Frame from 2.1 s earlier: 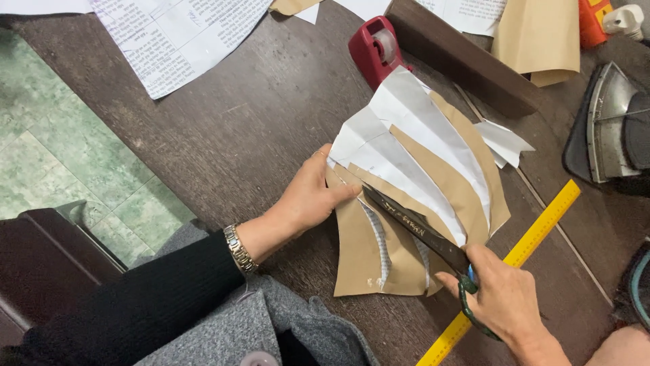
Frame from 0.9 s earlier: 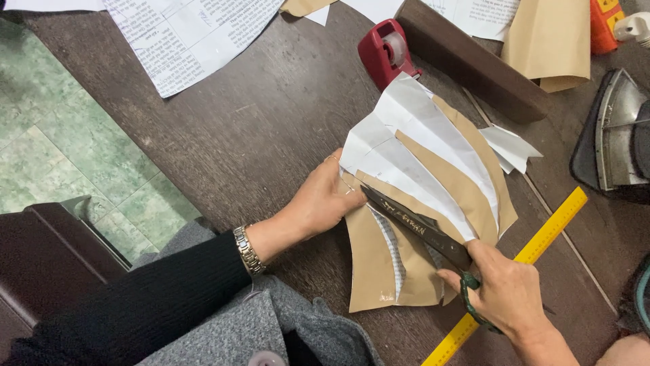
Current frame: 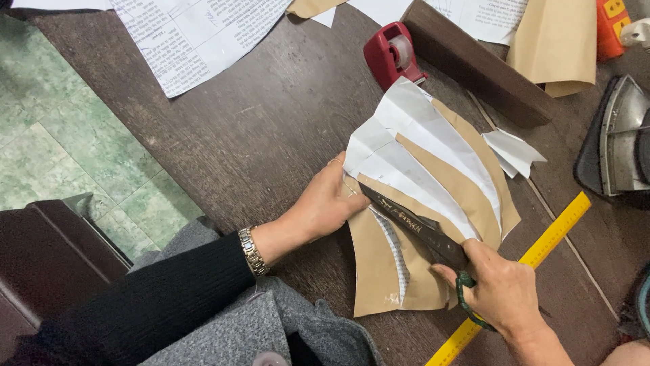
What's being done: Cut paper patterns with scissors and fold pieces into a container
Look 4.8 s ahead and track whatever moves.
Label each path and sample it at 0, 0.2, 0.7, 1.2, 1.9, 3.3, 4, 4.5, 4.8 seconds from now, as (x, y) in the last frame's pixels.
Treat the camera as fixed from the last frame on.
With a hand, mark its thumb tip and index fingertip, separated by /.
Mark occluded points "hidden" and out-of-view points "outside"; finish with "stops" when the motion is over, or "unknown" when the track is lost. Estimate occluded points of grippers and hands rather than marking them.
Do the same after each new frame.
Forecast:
large black scissors with green handles: (438, 241) (441, 242) (446, 246) (438, 240) (446, 238) (456, 253) (459, 247) stops
brown and white slashed paper pattern: (429, 196) (430, 197) (432, 197) (431, 196) (434, 193) (441, 177) stops
right hand: (435, 270)/(473, 264) (440, 271)/(479, 264) (445, 277)/(480, 267) (437, 270)/(476, 262) (441, 265)/(471, 258) (457, 282)/(489, 272) (460, 273)/(496, 268) (458, 275)/(493, 264) (461, 273)/(498, 269)

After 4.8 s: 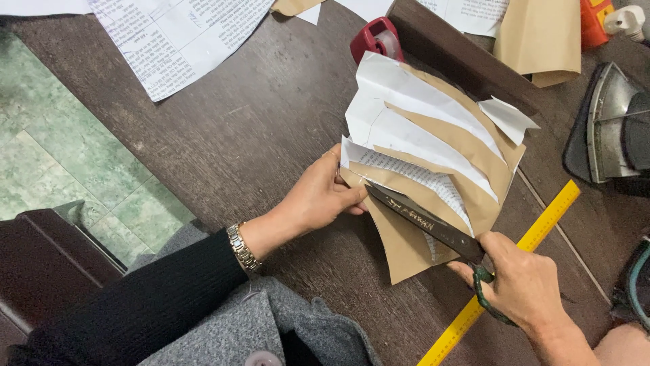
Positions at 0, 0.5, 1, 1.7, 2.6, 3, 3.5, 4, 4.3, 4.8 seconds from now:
right hand: (454, 265)/(491, 259) (451, 263)/(486, 256) (449, 260)/(485, 252) (446, 258)/(480, 246) (451, 257)/(485, 241) (452, 255)/(489, 246) (444, 251)/(478, 237) (448, 260)/(477, 239) (453, 263)/(479, 240) (454, 258)/(483, 238)

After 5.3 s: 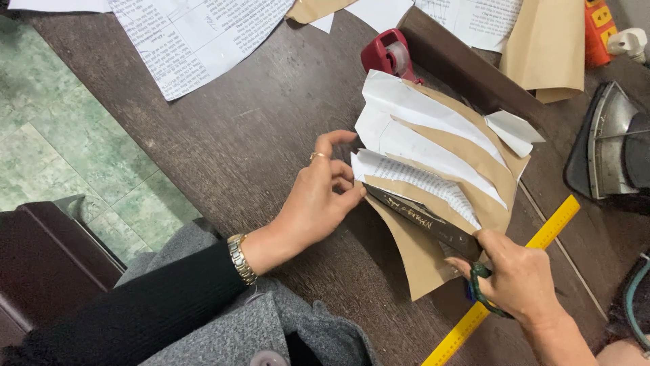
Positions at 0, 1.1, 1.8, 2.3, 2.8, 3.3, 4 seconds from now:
left hand: (363, 190)/(357, 146) (362, 192)/(373, 174) (361, 188)/(373, 171) (361, 191)/(377, 173) stops
right hand: (449, 262)/(481, 249) (450, 264)/(483, 253) (455, 269)/(488, 260) (454, 266)/(485, 258) (456, 272)/(485, 260) (458, 269)/(491, 261) (456, 266)/(492, 260)

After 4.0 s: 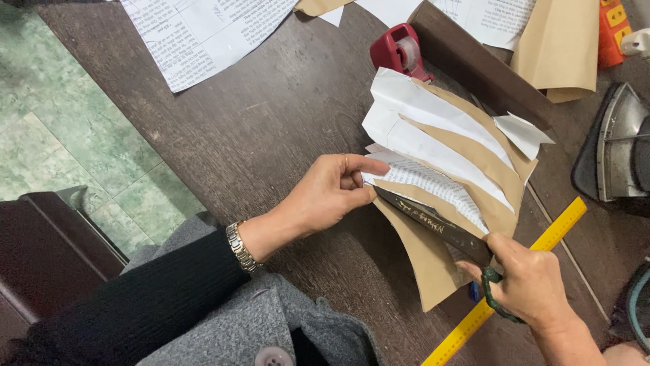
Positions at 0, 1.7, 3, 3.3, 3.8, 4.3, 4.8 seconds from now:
large black scissors with green handles: (461, 239) (446, 216) (482, 215) stops
brown and white slashed paper pattern: (448, 186) hidden (281, 162) (315, 151) (324, 171) (336, 177) (352, 202)
small white triangular paper scrap: hidden (441, 171) (444, 165) (514, 149) stops
right hand: (461, 265)/(498, 260) (425, 237)/(454, 232) (448, 169)/(456, 171) (524, 147)/(548, 144) (425, 156)/(426, 154) (432, 137)/(443, 120) (393, 200)/(417, 173)

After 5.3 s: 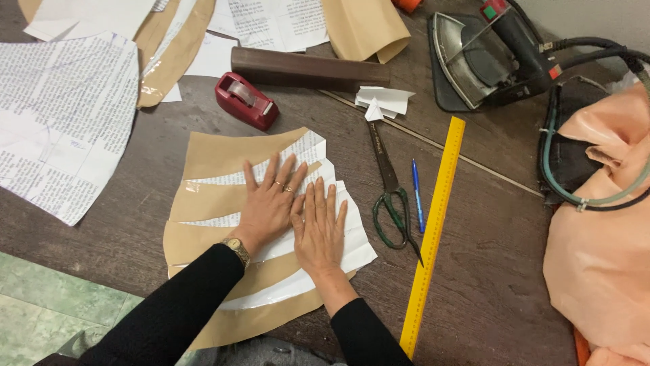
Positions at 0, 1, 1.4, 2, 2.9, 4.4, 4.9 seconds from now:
left hand: (304, 196)/(305, 166) (296, 192)/(307, 161) (312, 200)/(307, 164) (314, 206)/(319, 174) (321, 211)/(314, 167) (303, 193)/(309, 180) (325, 221)/(312, 175)
right hand: (295, 214)/(310, 186) (286, 179)/(300, 152) (334, 183)/(338, 159) (356, 229)/(362, 225) (355, 241)/(365, 224) (330, 270)/(334, 238) (357, 232)/(357, 212)

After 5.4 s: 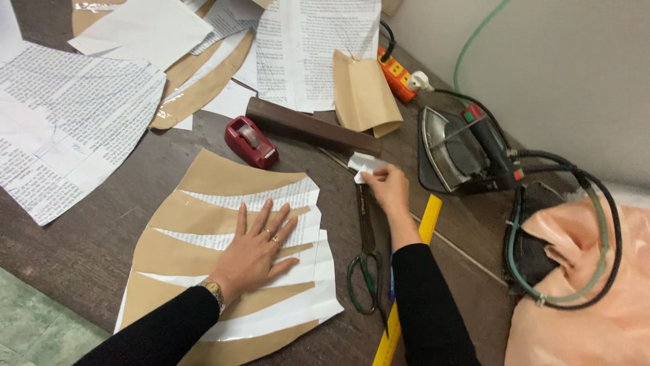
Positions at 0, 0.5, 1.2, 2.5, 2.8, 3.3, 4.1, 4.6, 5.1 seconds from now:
folded white paper scrap: (369, 164) (369, 164) (366, 167) (378, 164) (330, 179) (137, 227) outside outside outside
left hand: (299, 262)/(298, 219) (295, 262)/(295, 219) (296, 263)/(295, 220) (237, 254)/(240, 233) (245, 225)/(251, 202) (99, 212)/(157, 205) outside outside outside
right hand: (363, 175)/(376, 174) (354, 183)/(366, 182) (376, 174)/(378, 172) (404, 153)/(403, 153) (354, 184)/(359, 182) (150, 233)/(158, 229) outside outside outside

